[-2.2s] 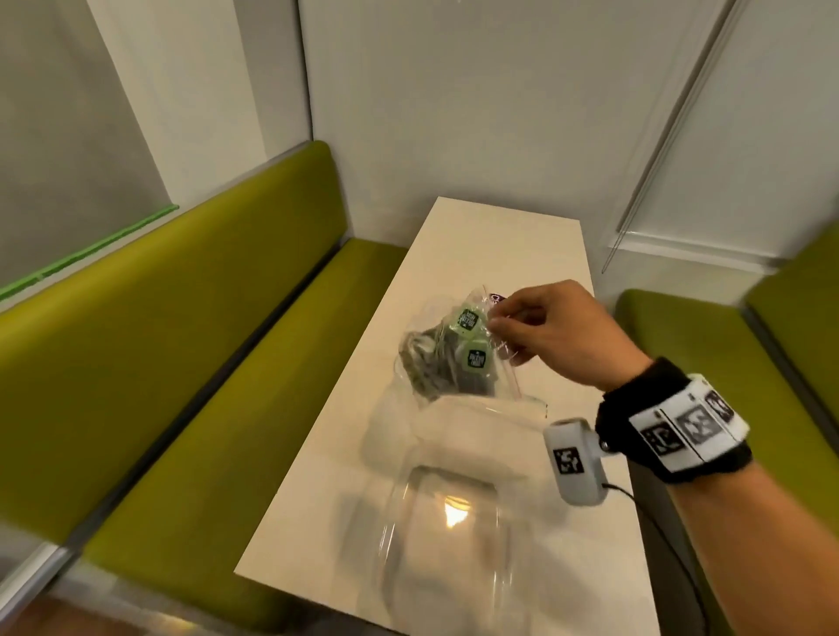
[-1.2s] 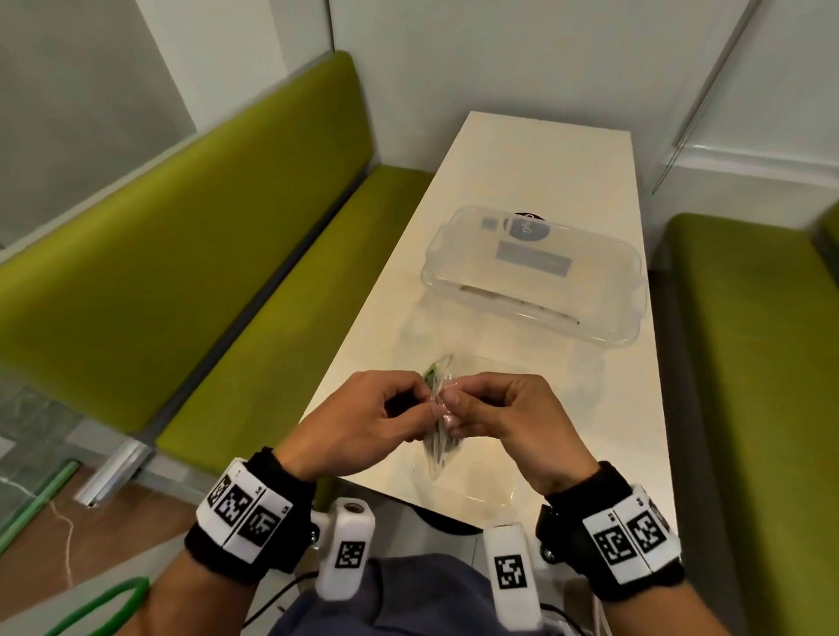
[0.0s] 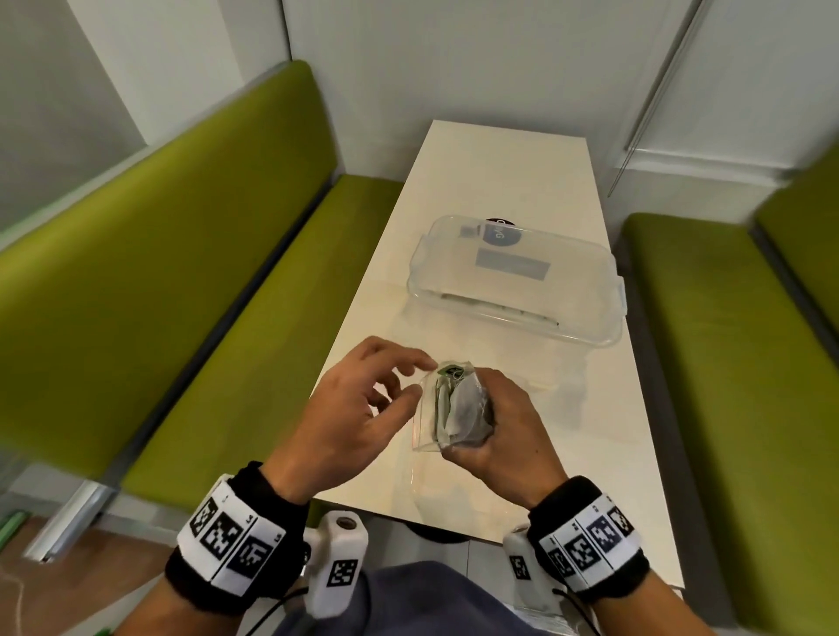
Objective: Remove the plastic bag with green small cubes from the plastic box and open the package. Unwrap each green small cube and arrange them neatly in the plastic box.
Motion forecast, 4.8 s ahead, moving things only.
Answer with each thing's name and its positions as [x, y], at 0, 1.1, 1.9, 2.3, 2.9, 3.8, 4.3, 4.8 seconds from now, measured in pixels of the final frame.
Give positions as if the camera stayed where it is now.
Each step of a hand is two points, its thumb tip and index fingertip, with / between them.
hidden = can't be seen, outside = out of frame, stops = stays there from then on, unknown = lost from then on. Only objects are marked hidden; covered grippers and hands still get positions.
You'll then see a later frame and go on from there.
clear plastic bag of green packets: [452, 407] [513, 450] [390, 422] [488, 435] [564, 461] [814, 500] [671, 454] [665, 453]
left hand: [418, 391]/[433, 370] [462, 427]/[455, 378] [422, 410]/[421, 389] [462, 422]/[462, 390] [483, 432]/[486, 397] [474, 371]/[476, 353] [466, 381]/[471, 370] [471, 386]/[474, 372]
right hand: [432, 444]/[448, 381] [431, 454]/[440, 384] [405, 437]/[425, 372] [437, 442]/[452, 377] [452, 447]/[472, 363] [551, 457]/[576, 386] [581, 459]/[608, 425] [562, 436]/[614, 410]

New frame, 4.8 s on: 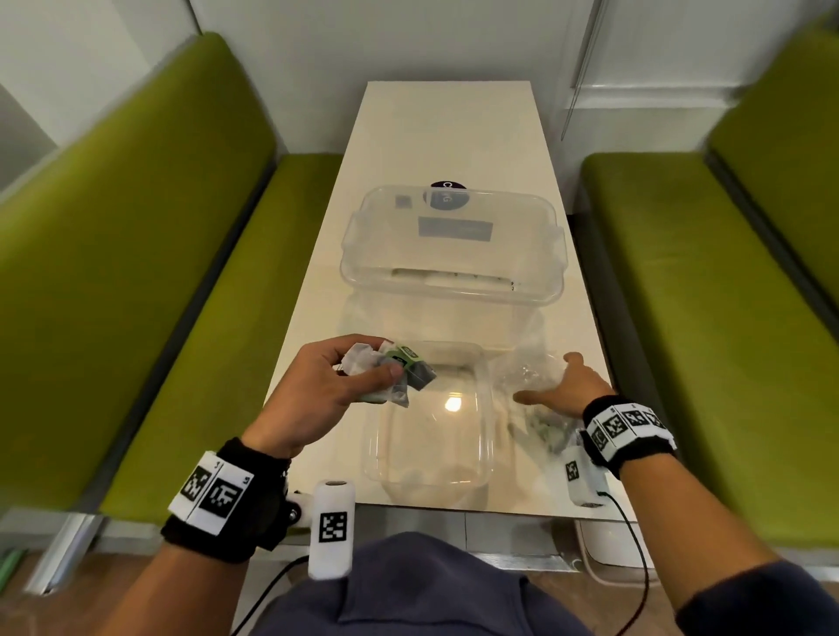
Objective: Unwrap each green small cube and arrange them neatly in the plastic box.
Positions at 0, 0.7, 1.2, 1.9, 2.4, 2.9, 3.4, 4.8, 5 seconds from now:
bunch of green-and-white packets: [388, 368] [439, 403] [458, 396] [464, 386] [458, 393] [466, 397] [474, 384] [484, 395] [468, 412]
small green-tagged packet: hidden hidden hidden hidden hidden hidden [451, 375] [417, 342] [422, 352]
left hand: [398, 369]/[401, 354] [438, 401]/[456, 359] [456, 407]/[461, 339] [449, 382]/[448, 362] [453, 407]/[467, 365] [467, 408]/[476, 374] [442, 360]/[451, 353] [404, 342]/[409, 329] [413, 351]/[422, 329]
right hand: [516, 397]/[568, 363] [447, 335]/[410, 374] [460, 343]/[429, 364] [470, 332]/[440, 348] [467, 345]/[437, 354] [445, 352]/[439, 362] [460, 337]/[433, 345] [467, 368]/[458, 364] [448, 377]/[435, 378]

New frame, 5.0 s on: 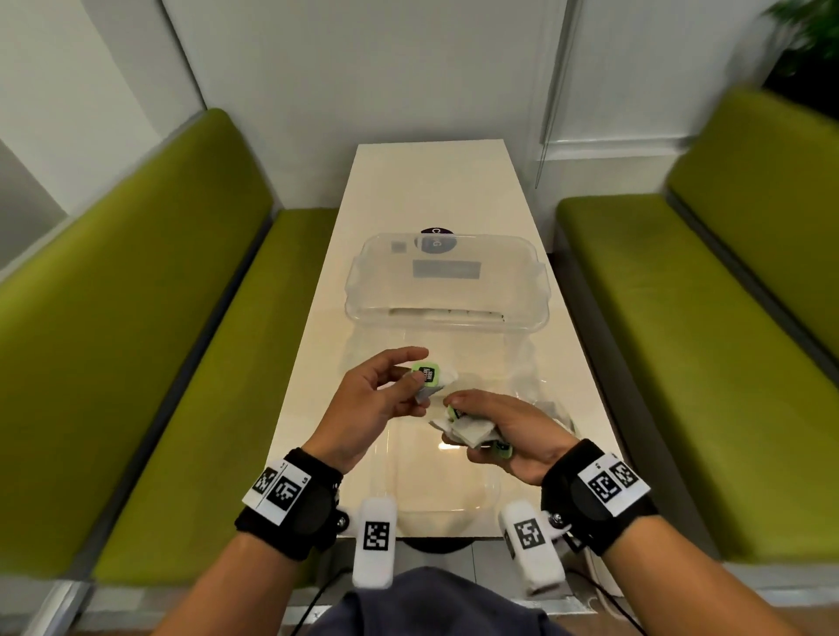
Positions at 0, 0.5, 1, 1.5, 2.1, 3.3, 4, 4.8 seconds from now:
bunch of green-and-white packets: [473, 431] [453, 430] [458, 435] [462, 436] [470, 434] [472, 437] [463, 437] [512, 437]
small green-tagged packet: [429, 378] [433, 388] [432, 394] [430, 392] [427, 392] [428, 414] [423, 412] [412, 406]
left hand: [420, 377]/[427, 357] [428, 385]/[418, 383] [428, 390]/[435, 376] [417, 389]/[428, 363] [418, 384]/[437, 373] [435, 395]/[450, 370] [419, 390]/[434, 384] [404, 401]/[412, 398]
right hand: [453, 399]/[441, 402] [433, 398]/[433, 398] [436, 408]/[439, 408] [440, 407]/[443, 404] [449, 405]/[449, 403] [442, 413]/[433, 409] [432, 418]/[432, 412] [488, 409]/[483, 404]

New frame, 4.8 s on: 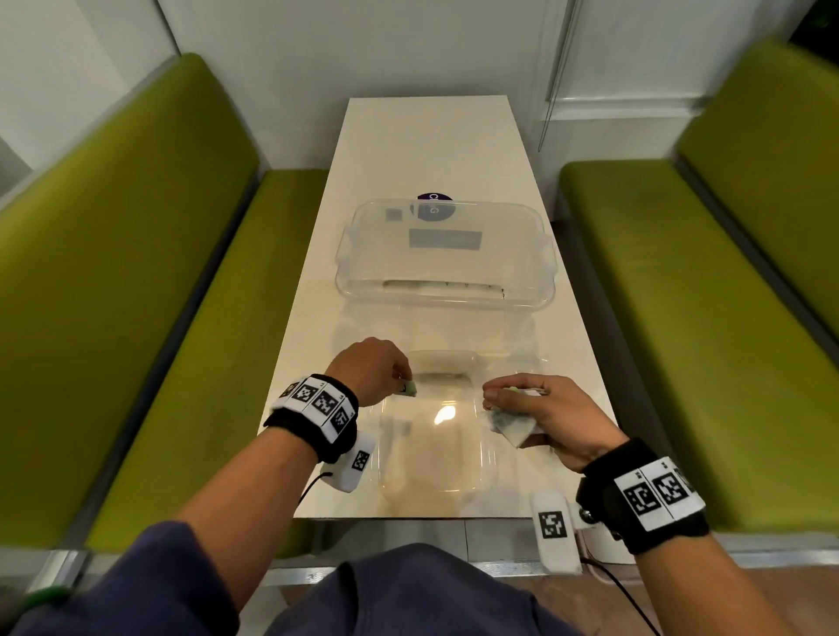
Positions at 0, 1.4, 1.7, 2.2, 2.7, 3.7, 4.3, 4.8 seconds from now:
bunch of green-and-white packets: [514, 424] [507, 432] [503, 430] [498, 435] [499, 426] [515, 417] [554, 420] [553, 429]
small green-tagged packet: hidden hidden hidden hidden hidden [491, 398] [517, 390] [488, 377]
left hand: [399, 380]/[408, 378] [392, 362]/[395, 357] [382, 364]/[389, 361] [387, 362]/[389, 361] [400, 353]/[399, 348] [483, 391]/[488, 391] [502, 387]/[505, 384] [468, 379]/[477, 373]
right hand: [490, 394]/[484, 388] [481, 405]/[476, 398] [482, 402]/[474, 396] [477, 406]/[471, 400] [493, 380]/[475, 397] [536, 356]/[480, 377] [550, 378]/[527, 393] [521, 382]/[501, 372]

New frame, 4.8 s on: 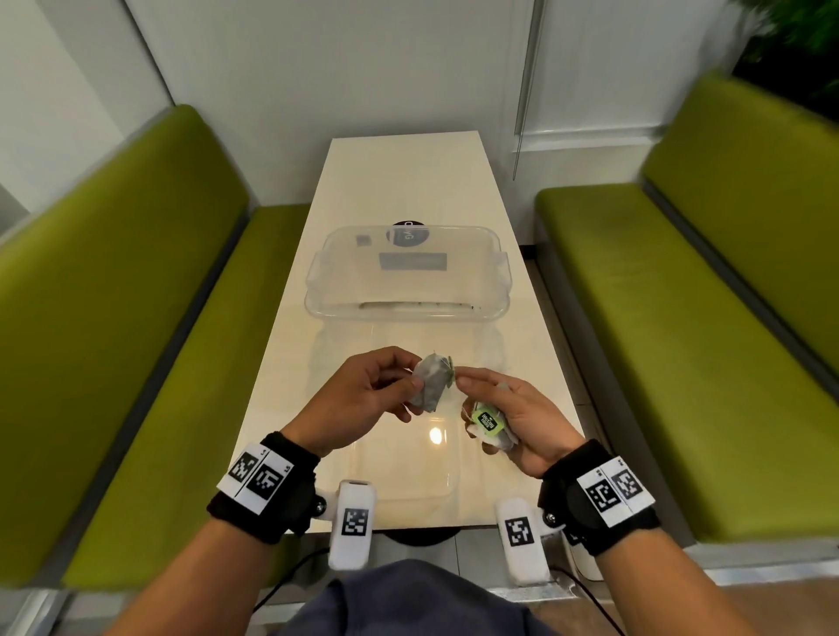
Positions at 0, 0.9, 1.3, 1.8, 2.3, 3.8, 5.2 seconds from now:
bunch of green-and-white packets: [493, 425] [437, 412] [423, 410] [419, 405] [418, 416] stops
small green-tagged packet: [434, 380] [384, 374] [390, 373] [391, 369] [381, 381] stops
left hand: [416, 382]/[424, 377] [364, 372]/[372, 365] [377, 371]/[372, 368] [381, 377]/[386, 356] [376, 378]/[394, 353] [372, 366]/[378, 360] [366, 368]/[372, 355]
right hand: [461, 382]/[446, 375] [408, 369]/[408, 380] [396, 368]/[398, 380] [394, 360]/[404, 362] [384, 376]/[393, 379] [375, 386]/[382, 377] [378, 374]/[373, 375]

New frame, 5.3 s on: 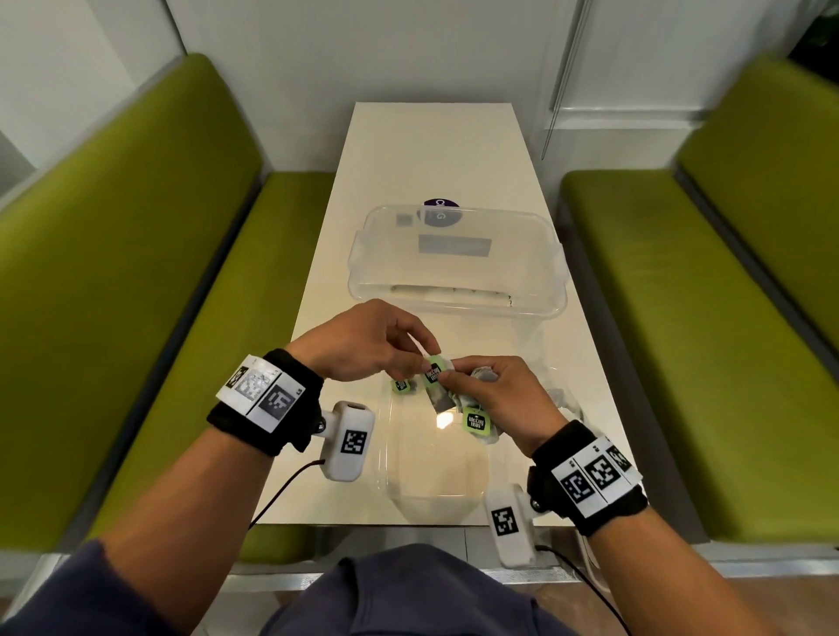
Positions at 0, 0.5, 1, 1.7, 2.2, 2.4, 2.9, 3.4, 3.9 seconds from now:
bunch of green-and-white packets: [480, 417] [510, 420] [531, 436] [517, 432] [511, 435] [500, 432] [508, 424] [513, 422] [513, 415]
small green-tagged packet: [439, 382] [408, 382] [405, 394] [404, 385] [404, 388] hidden hidden hidden hidden
left hand: [428, 366]/[435, 356] [399, 363]/[408, 368] [401, 372]/[411, 376] [392, 355]/[407, 352] [416, 351]/[420, 349] [474, 398]/[466, 393] [470, 408]/[463, 398] [453, 384]/[468, 377] [465, 381]/[469, 367]
right hand: [444, 375]/[436, 376] [484, 378]/[478, 383] [505, 390]/[500, 396] [507, 372]/[490, 399] [513, 374]/[486, 405] [508, 377]/[480, 414] [496, 386]/[485, 384] [482, 408]/[479, 394] [482, 401]/[475, 383]

